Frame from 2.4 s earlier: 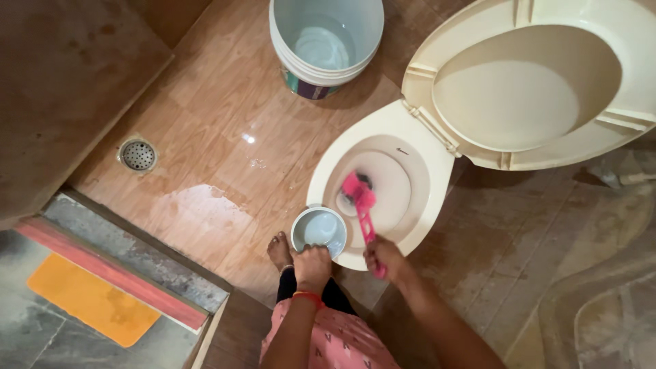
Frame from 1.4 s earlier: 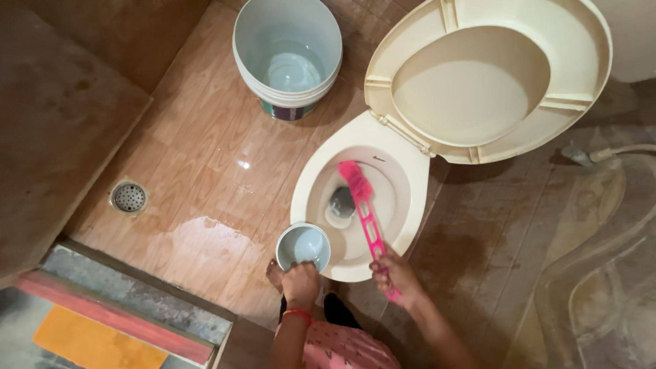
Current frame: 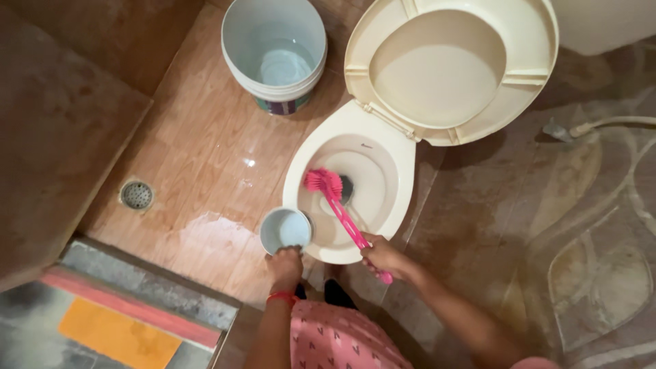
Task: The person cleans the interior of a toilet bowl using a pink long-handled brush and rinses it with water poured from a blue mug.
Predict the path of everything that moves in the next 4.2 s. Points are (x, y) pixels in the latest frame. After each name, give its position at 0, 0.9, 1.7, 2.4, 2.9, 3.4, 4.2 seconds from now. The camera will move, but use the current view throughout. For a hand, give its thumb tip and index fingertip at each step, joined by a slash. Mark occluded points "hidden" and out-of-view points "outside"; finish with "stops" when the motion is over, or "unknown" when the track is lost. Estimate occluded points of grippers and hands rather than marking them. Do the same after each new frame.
pink long-handled toilet brush: (345, 221) (368, 239) (368, 244) (344, 224) (352, 195) (361, 174) (321, 182)
light blue mug with dark label: (286, 232) (271, 240) (248, 257) (256, 250) (265, 242) (241, 211) (223, 188)
left hand: (300, 252)/(300, 247) (281, 258)/(277, 252) (264, 268)/(258, 262) (269, 261)/(261, 256) (278, 257)/(269, 249) (249, 231)/(245, 223) (223, 212)/(223, 203)
right hand: (365, 252)/(360, 231) (409, 260)/(387, 246) (431, 295)/(418, 270) (388, 275)/(378, 248) (377, 240)/(374, 221) (371, 218)/(372, 208) (326, 235)/(330, 228)

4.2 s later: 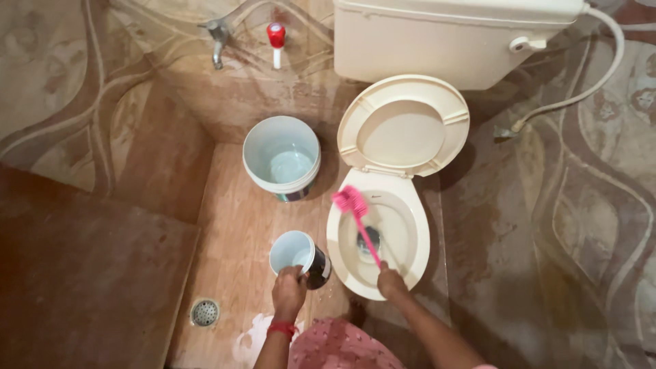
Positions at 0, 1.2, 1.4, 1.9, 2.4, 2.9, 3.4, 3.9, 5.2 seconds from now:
pink long-handled toilet brush: (363, 231) (382, 284) (378, 294) (382, 340) (395, 343) (385, 328) (390, 303) (401, 300) (379, 297)
light blue mug with dark label: (299, 257) (301, 248) (307, 249) (320, 253) (316, 254) (300, 247) (280, 246) (290, 251) (310, 249)
left hand: (306, 275)/(302, 269) (296, 269)/(298, 264) (303, 269)/(305, 263) (317, 270)/(318, 264) (314, 272)/(313, 263) (301, 266)/(302, 260) (286, 263)/(284, 258) (297, 266)/(296, 261) (308, 267)/(311, 261)
right hand: (384, 269)/(384, 264) (388, 311)/(393, 311) (389, 336)/(392, 335) outside outside outside/(409, 368) (421, 358)/(416, 328) (427, 353)/(426, 330) (388, 335)/(387, 321)

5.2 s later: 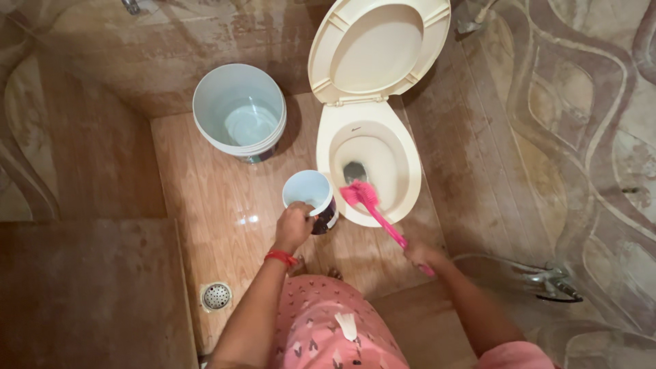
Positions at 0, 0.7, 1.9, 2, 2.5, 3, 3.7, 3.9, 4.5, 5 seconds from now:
pink long-handled toilet brush: (382, 222) (397, 225) (441, 212) (440, 216) (430, 198) (431, 194) (400, 158) (408, 157) (425, 211) (419, 224)
light blue mug with dark label: (310, 199) (333, 200) (375, 194) (370, 196) (367, 200) (362, 195) (357, 194) (351, 198) (335, 209) (339, 218)
left hand: (314, 216)/(315, 210) (336, 216)/(337, 210) (381, 212)/(379, 207) (375, 213)/(373, 208) (372, 214)/(371, 209) (368, 211)/(366, 206) (364, 211)/(361, 205) (356, 213)/(353, 206) (338, 228)/(336, 219) (342, 236)/(342, 228)
right hand: (402, 252)/(396, 241) (419, 249)/(419, 247) (444, 248)/(451, 249) (443, 245)/(450, 253) (434, 221)/(434, 231) (431, 215)/(430, 230) (405, 179)/(406, 189) (408, 182)/(412, 191) (419, 235)/(418, 246) (414, 246)/(414, 262)

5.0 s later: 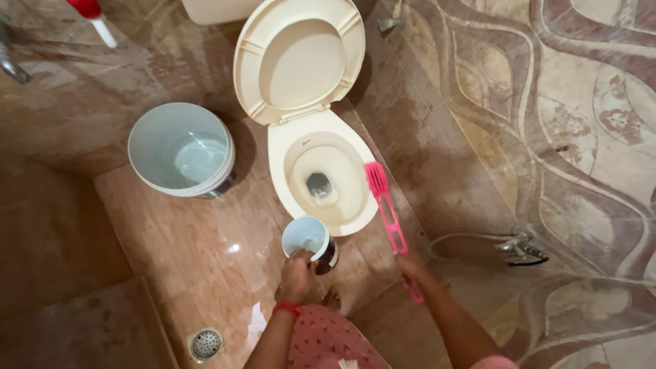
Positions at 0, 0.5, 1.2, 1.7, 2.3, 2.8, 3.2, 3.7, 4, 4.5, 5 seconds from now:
pink long-handled toilet brush: (392, 227) (393, 259) (382, 234) (388, 236) (364, 244) (340, 233) (315, 198) (318, 179) (346, 156) (349, 161) (340, 156)
light blue mug with dark label: (309, 243) (302, 240) (300, 247) (288, 251) (266, 250) (260, 251) (269, 239) (265, 237) (271, 233) (286, 225) (290, 228)
left hand: (315, 261)/(314, 252) (307, 258)/(307, 248) (308, 263)/(306, 256) (297, 268)/(296, 264) (277, 266)/(273, 259) (270, 268)/(267, 262) (278, 256)/(276, 247) (280, 252)/(278, 247) (285, 247)/(281, 241) (302, 239)/(298, 236) (304, 241)/(298, 236)
right hand: (392, 250)/(395, 266) (399, 282)/(405, 302) (407, 261)/(406, 250) (415, 270)/(417, 270) (406, 285)/(400, 266) (365, 267)/(363, 258) (331, 226)/(334, 225) (342, 224)/(340, 206) (355, 190)/(355, 181) (354, 192)/(350, 187) (334, 187)/(333, 177)

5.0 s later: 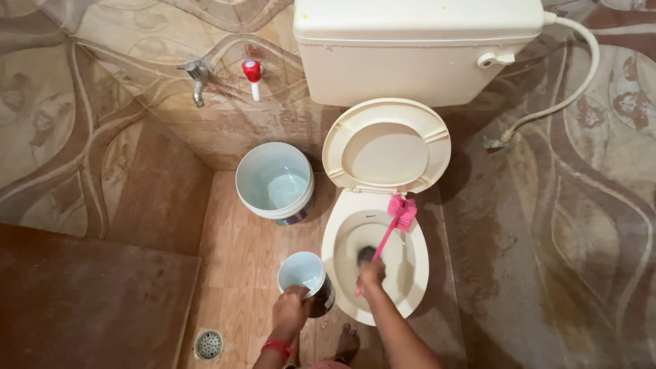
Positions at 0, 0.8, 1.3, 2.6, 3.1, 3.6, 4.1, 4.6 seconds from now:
pink long-handled toilet brush: (384, 241) (352, 257) (362, 281) (377, 265) (369, 264) (381, 292) (382, 258) (410, 296)
left hand: (311, 298)/(309, 291) (309, 299)/(307, 292) (312, 304)/(311, 297) (312, 307)/(311, 301) (318, 307)/(316, 300) (321, 307)/(321, 297) (317, 305)/(316, 298) (314, 305)/(312, 298)
right hand: (365, 265)/(369, 256) (355, 290)/(352, 275) (368, 305)/(365, 305) (380, 280)/(380, 282) (379, 281)/(378, 284) (409, 319)/(394, 309) (382, 278)/(381, 272) (451, 306)/(450, 307)

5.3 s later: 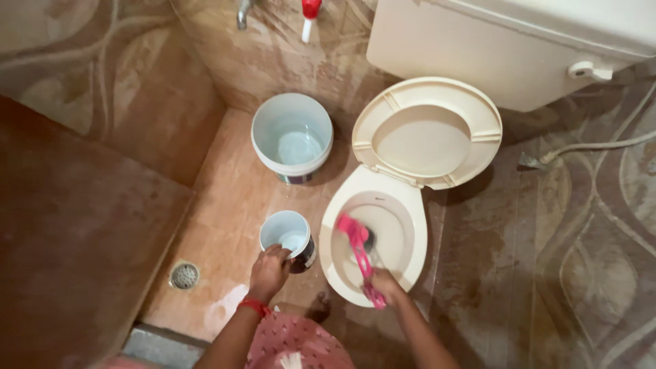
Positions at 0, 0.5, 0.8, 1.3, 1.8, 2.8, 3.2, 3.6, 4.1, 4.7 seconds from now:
pink long-handled toilet brush: (361, 256) (369, 257) (345, 254) (316, 223) (314, 211) (301, 209) (295, 224) (331, 246) (397, 237) (407, 240)
light blue mug with dark label: (287, 239) (276, 215) (285, 193) (283, 173) (275, 169) (282, 142) (242, 173) (332, 160) (317, 149) (404, 131)
left hand: (289, 261)/(289, 253) (280, 231)/(279, 224) (284, 210)/(284, 205) (273, 189)/(286, 185) (283, 184)/(283, 184) (274, 155)/(274, 154) (243, 187)/(248, 182) (327, 175)/(325, 170) (320, 157)/(319, 150) (394, 151)/(394, 142)
right hand: (367, 281)/(363, 279) (377, 291)/(374, 281) (338, 279)/(337, 277) (301, 245)/(309, 241) (291, 231)/(302, 231) (269, 237)/(280, 231) (295, 241)/(307, 232) (319, 274)/(335, 263) (368, 274)/(388, 266) (378, 284)/(397, 271)

